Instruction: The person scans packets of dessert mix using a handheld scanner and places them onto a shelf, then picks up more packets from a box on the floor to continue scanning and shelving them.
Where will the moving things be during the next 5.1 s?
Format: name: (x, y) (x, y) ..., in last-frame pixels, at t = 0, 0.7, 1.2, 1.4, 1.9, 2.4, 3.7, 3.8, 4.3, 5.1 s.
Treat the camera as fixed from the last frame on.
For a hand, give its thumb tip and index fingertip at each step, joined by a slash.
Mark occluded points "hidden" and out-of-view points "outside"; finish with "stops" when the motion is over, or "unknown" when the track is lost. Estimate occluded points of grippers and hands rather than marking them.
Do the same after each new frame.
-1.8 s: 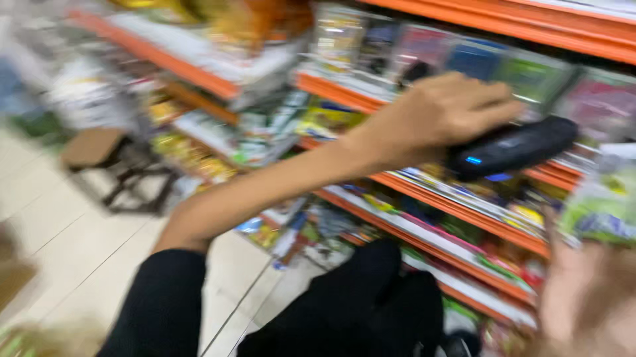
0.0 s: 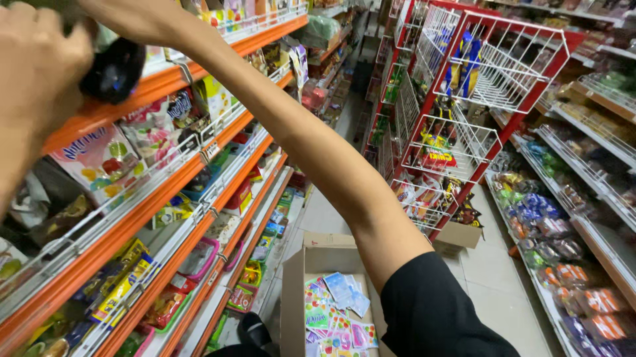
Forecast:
black handheld barcode scanner: (107, 67) (74, 69) (70, 67) (73, 72) (68, 73) (70, 71) (341, 310) (333, 320) (331, 334) (329, 346)
bright green Nutrijell packet: (317, 310) (317, 310) (317, 310) (317, 310) (317, 310) (317, 310) (317, 310) (317, 310) (317, 310) (304, 287)
left hand: (64, 66)/(70, 49) (47, 65)/(54, 52) (35, 62)/(49, 38) (33, 66)/(49, 43) (28, 65)/(45, 41) (31, 58)/(47, 43) (329, 315)/(347, 297) (323, 330)/(338, 310) (323, 344)/(331, 319) (320, 354)/(329, 339)
right hand: outside/(75, 12) outside (34, 12)/outside (26, 13)/outside outside outside (353, 352)/(352, 329) (353, 356)/(354, 341) outside (307, 317)/(300, 291)

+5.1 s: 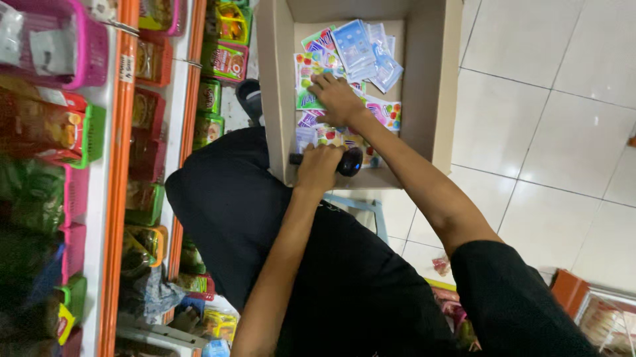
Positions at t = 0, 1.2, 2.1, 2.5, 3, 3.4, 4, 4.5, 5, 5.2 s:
black handheld barcode scanner: (342, 161) (349, 164) (351, 189) (327, 169) (309, 155) (312, 155) (318, 163) (323, 175) (304, 174) (299, 177)
bright green Nutrijell packet: (312, 83) (410, 132) (398, 157) (378, 177) (368, 179) (366, 173) (356, 199) (351, 211) (363, 225) (350, 214)
left hand: (331, 168)/(343, 153) (345, 173)/(343, 148) (342, 200)/(346, 174) (347, 182)/(335, 158) (341, 172)/(331, 154) (344, 169)/(335, 159) (344, 183)/(338, 170) (340, 193)/(333, 171) (336, 197)/(329, 181) (338, 193)/(328, 185)
right hand: (320, 121)/(308, 89) (430, 120)/(419, 112) (416, 143)/(407, 129) (393, 157)/(380, 145) (384, 165)/(400, 142) (355, 186)/(377, 160) (352, 203)/(358, 192) (358, 210)/(388, 147) (365, 207)/(364, 198) (356, 203)/(353, 188)

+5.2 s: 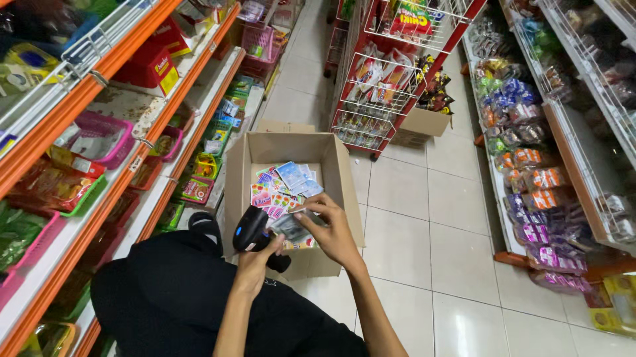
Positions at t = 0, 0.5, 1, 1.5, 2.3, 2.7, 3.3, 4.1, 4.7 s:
black handheld barcode scanner: (253, 232) (254, 239) (252, 236) (238, 237) (254, 228) (176, 236) outside outside outside
bright green Nutrijell packet: (293, 226) (307, 217) (297, 214) (330, 193) (298, 220) (247, 201) outside outside outside
left hand: (284, 242)/(276, 239) (283, 245)/(277, 235) (282, 235)/(273, 240) (264, 234)/(261, 237) (285, 233)/(278, 228) (212, 232)/(205, 222) outside outside outside
right hand: (296, 217)/(294, 212) (330, 207)/(331, 208) (314, 208)/(314, 196) (343, 179)/(340, 188) (312, 199)/(318, 211) (269, 183)/(260, 181) (20, 93)/(17, 27) outside outside

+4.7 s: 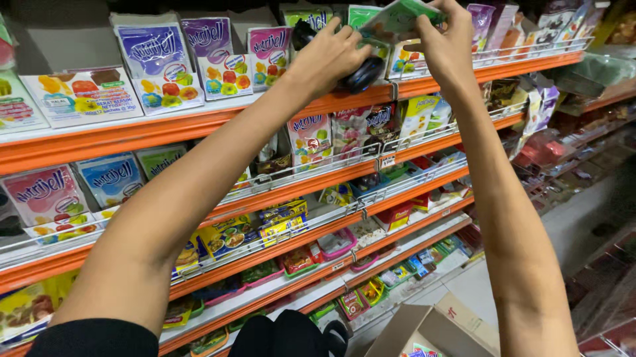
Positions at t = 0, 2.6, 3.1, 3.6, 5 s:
black handheld barcode scanner: (353, 67) hidden (362, 88) (354, 85) outside
bright green Nutrijell packet: (399, 20) hidden (358, 31) (353, 31) hidden
right hand: (422, 15)/(421, 8) (357, 66)/(368, 72) (355, 41)/(359, 50) (366, 34)/(372, 59) outside

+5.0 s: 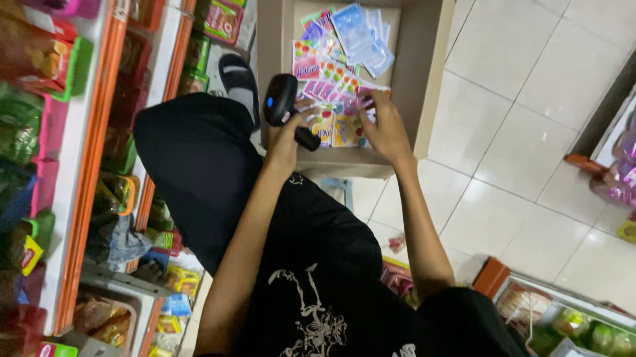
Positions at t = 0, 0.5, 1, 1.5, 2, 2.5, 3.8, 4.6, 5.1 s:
black handheld barcode scanner: (282, 102) (278, 105) (312, 97) (311, 123) (310, 121) (307, 115) (344, 149) (328, 136) (280, 107)
yellow Nutrijell packet: (349, 131) (349, 131) (364, 113) (356, 139) (368, 121) hidden (379, 105) (337, 79) (311, 93)
left hand: (306, 115)/(304, 100) (297, 114)/(296, 112) (324, 103)/(322, 105) (329, 131)/(327, 120) (340, 136)/(328, 116) (333, 132)/(329, 119) (346, 160)/(342, 143) (313, 130)/(333, 107) (284, 119)/(272, 80)
right hand: (359, 107)/(360, 96) (326, 119)/(332, 111) (367, 124)/(378, 104) (364, 144)/(365, 127) (381, 127)/(374, 121) (342, 154)/(340, 138) (387, 112)/(391, 100) (361, 77)/(354, 74) (344, 85)/(321, 75)

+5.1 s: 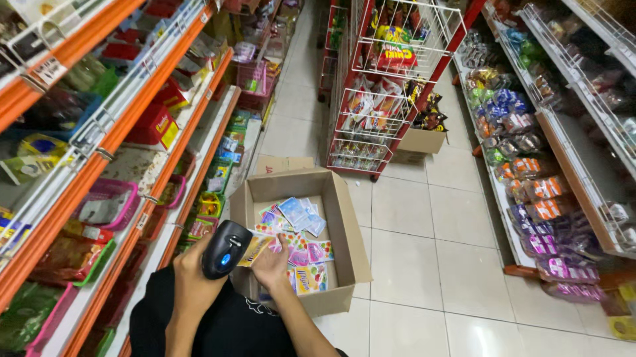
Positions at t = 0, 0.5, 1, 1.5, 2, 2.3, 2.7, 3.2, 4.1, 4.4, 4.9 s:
black handheld barcode scanner: (227, 250) (185, 270) outside outside outside outside outside outside outside outside outside
yellow Nutrijell packet: (258, 248) (240, 287) (160, 296) outside outside (146, 160) (122, 146) outside outside outside outside
left hand: (230, 258)/(220, 234) (224, 278)/(212, 270) (104, 350)/(97, 355) outside outside outside outside outside outside outside outside
right hand: (283, 237)/(264, 234) (280, 279)/(259, 258) (174, 293)/(162, 298) outside (17, 290)/outside (162, 188)/(147, 182) (140, 174)/(119, 160) outside outside outside outside

